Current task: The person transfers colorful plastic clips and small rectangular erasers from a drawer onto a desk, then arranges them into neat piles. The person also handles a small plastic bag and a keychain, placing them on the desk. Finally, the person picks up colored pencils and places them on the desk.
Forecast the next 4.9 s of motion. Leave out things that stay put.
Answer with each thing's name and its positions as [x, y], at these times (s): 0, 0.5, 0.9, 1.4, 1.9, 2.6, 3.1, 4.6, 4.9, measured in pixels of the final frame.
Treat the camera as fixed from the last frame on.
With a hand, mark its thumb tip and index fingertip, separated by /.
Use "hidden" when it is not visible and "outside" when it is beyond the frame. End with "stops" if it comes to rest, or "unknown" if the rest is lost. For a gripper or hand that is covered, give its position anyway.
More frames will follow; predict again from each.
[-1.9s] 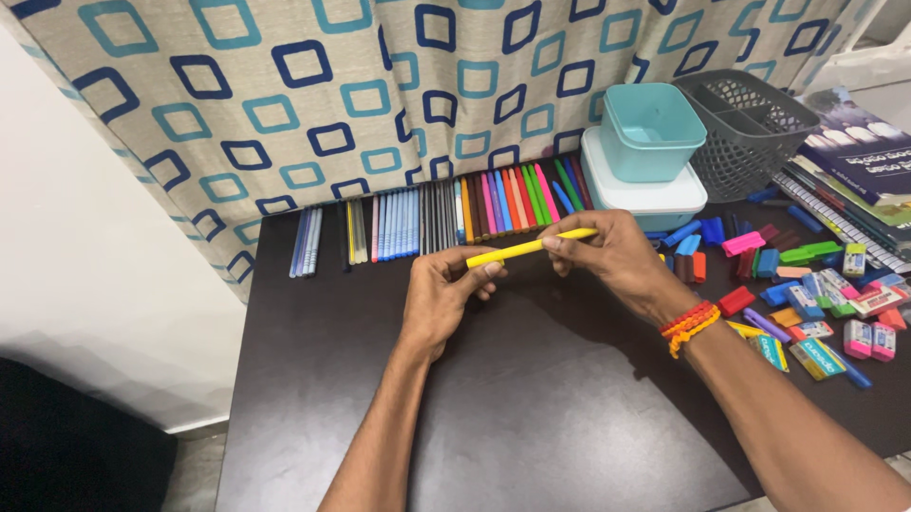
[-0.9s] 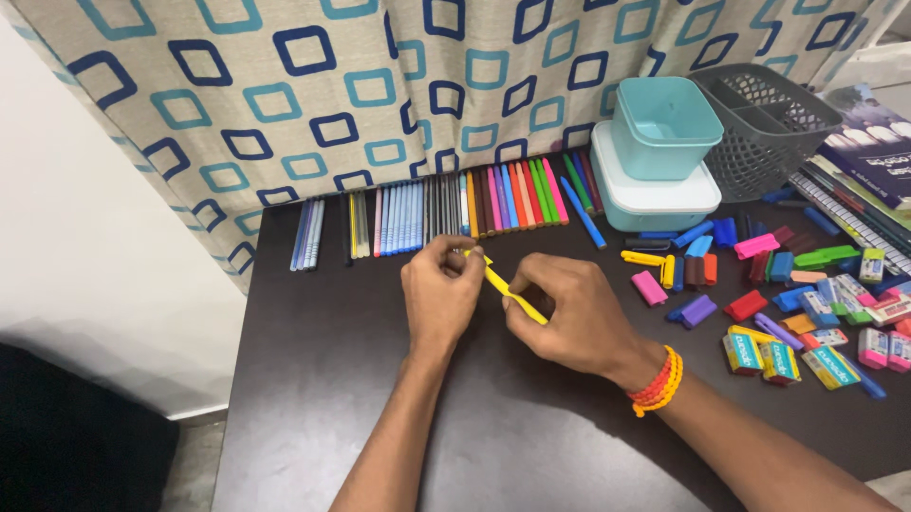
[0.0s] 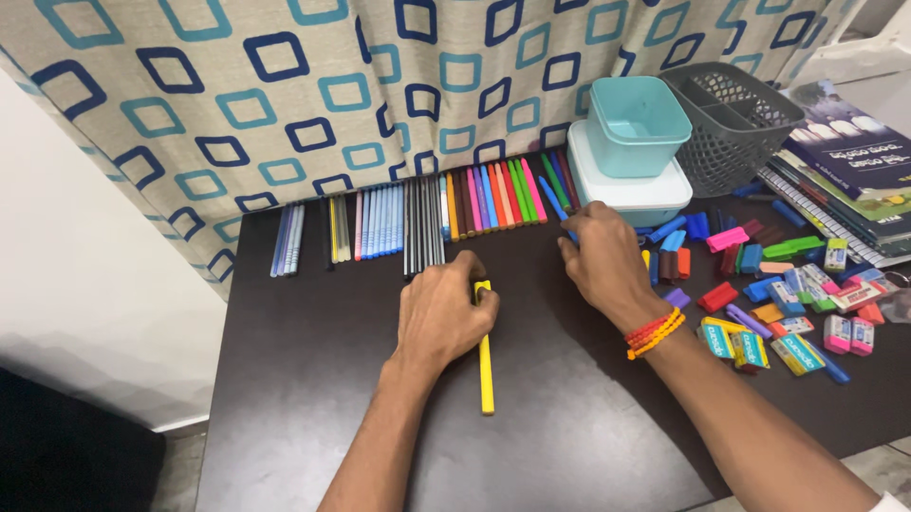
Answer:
blue marker pen: [557, 205] [553, 209] [539, 200] [489, 241] [476, 263] [494, 262] [495, 265] [487, 270] [489, 270]
dark blue pen cap: [697, 225] [697, 225] [697, 225] [697, 225] [697, 225] [697, 225] [697, 225] [698, 194] [696, 196]
left hand: [486, 290]/[477, 276] [486, 266]/[477, 269] [496, 264]/[489, 261] [493, 255]/[479, 234] [477, 240]/[475, 239] [505, 257]/[494, 244] [506, 260]/[495, 250] stops
right hand: [563, 241]/[566, 223] [565, 242]/[573, 233] [557, 240]/[562, 230] [508, 283]/[501, 273] [496, 308]/[491, 294] [649, 206]/[652, 198] [698, 223]/[707, 208] [702, 192]/[703, 173] [681, 200]/[695, 183]

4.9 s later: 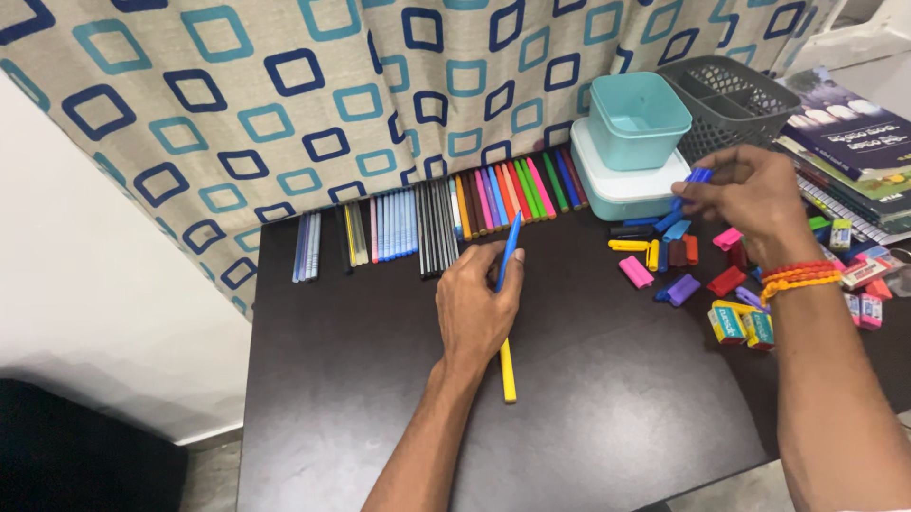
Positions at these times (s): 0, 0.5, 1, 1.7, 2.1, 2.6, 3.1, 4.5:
dark blue pen cap: [696, 181] [675, 167] [604, 195] [594, 201] [586, 212] [557, 238] [564, 230] [706, 275]
right hand: [682, 187]/[694, 169] [670, 172]/[675, 152] [604, 212]/[599, 188] [591, 217]/[582, 193] [596, 199]/[591, 195] [573, 225]/[575, 217] [575, 228]/[570, 212] [666, 240]/[680, 235]

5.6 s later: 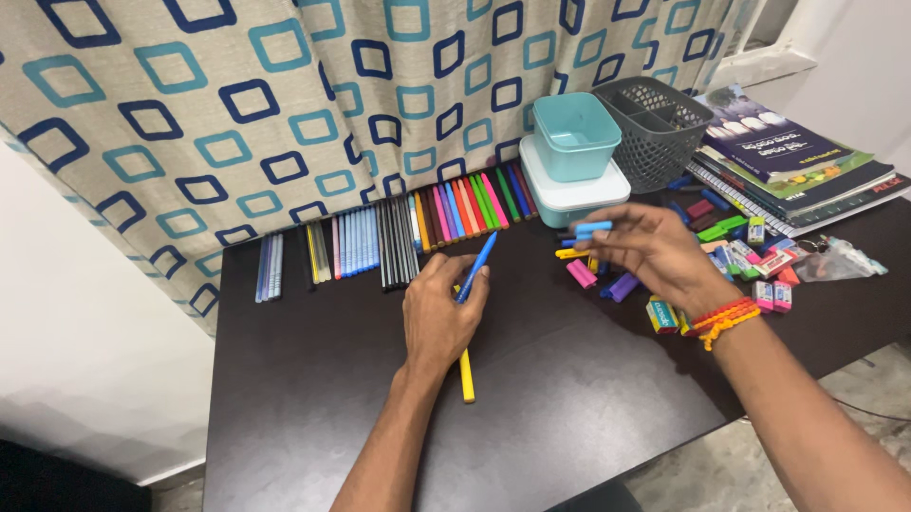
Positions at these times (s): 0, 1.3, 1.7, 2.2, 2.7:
dark blue pen cap: [648, 272] [648, 272] [648, 272] [647, 275] [600, 303]
light blue pen cap: [592, 228] [650, 219] stops
right hand: [604, 233]/[592, 219] [685, 239]/[671, 230] [688, 267]/[690, 255] [647, 295]/[647, 264] [605, 330]/[608, 305]

